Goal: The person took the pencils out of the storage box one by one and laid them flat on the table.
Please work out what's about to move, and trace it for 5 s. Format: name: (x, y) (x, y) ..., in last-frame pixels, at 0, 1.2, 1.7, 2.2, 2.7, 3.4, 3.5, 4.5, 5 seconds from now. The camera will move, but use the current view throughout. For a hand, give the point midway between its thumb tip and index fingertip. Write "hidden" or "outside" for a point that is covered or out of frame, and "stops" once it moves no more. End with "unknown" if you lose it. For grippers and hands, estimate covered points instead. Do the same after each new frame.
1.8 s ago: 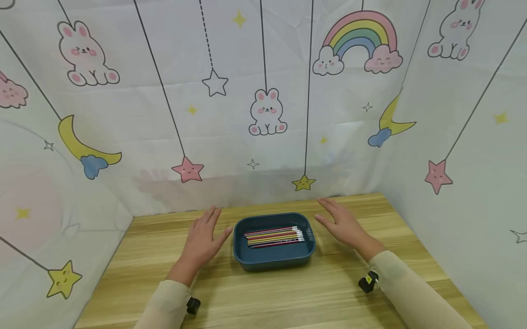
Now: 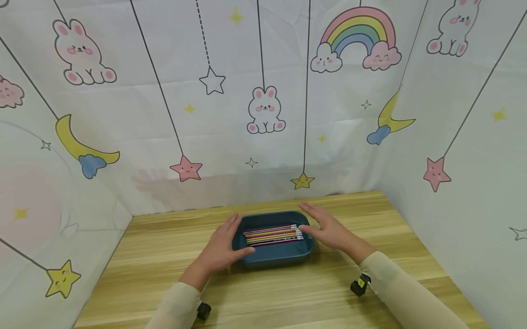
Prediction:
right hand: (295, 215) (288, 217) (273, 226) (265, 236) (264, 241) stops

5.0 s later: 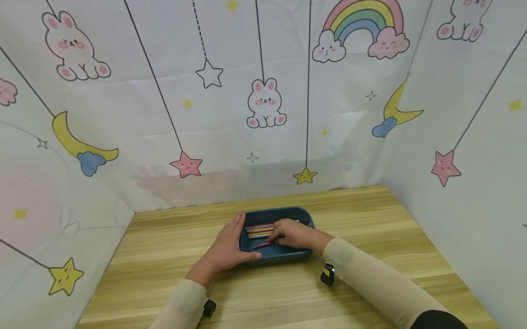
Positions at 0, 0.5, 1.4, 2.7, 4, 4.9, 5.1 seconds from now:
red striped pencil: (278, 241) (276, 238) (283, 226) (328, 203) (339, 207) (337, 211) (337, 212)
right hand: (267, 240) (266, 238) (273, 226) (319, 204) (325, 207) (324, 210) (323, 210)

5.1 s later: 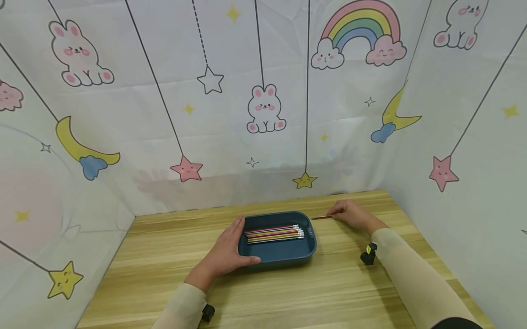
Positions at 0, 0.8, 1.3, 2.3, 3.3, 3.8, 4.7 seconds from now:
right hand: (323, 215) (323, 214) (322, 212) (297, 214) (272, 231) (265, 238) (266, 241)

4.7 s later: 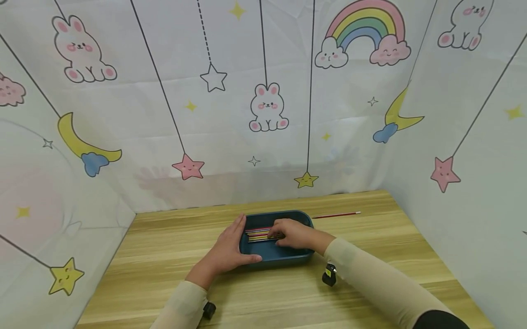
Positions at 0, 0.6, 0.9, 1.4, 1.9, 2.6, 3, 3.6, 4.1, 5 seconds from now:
blue striped pencil: (275, 239) (276, 240) (276, 241) (275, 242) (276, 243) (276, 241) (275, 238) (278, 231) (289, 223) (318, 214)
right hand: (267, 240) (267, 241) (266, 243) (266, 243) (267, 242) (267, 241) (267, 238) (270, 232) (281, 223) (308, 214)

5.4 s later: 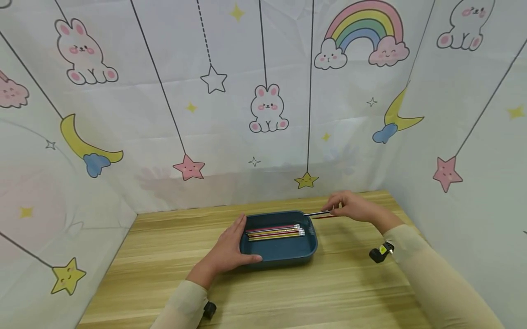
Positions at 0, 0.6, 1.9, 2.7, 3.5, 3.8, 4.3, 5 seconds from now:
blue striped pencil: (330, 211) (339, 210) (339, 216) stops
right hand: (319, 212) (328, 210) (328, 215) (329, 217) (328, 218) (327, 218) (328, 217) (317, 211)

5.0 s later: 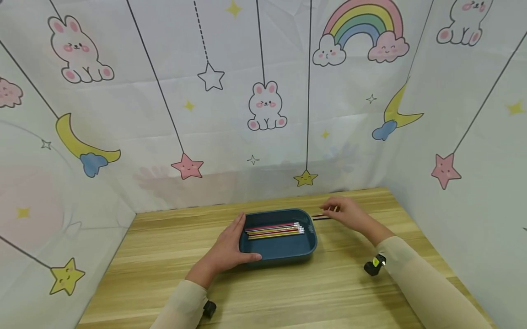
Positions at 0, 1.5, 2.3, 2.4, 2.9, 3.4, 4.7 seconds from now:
right hand: (316, 210) (268, 233) (266, 237) (266, 238) (265, 240) (266, 239) (266, 234)

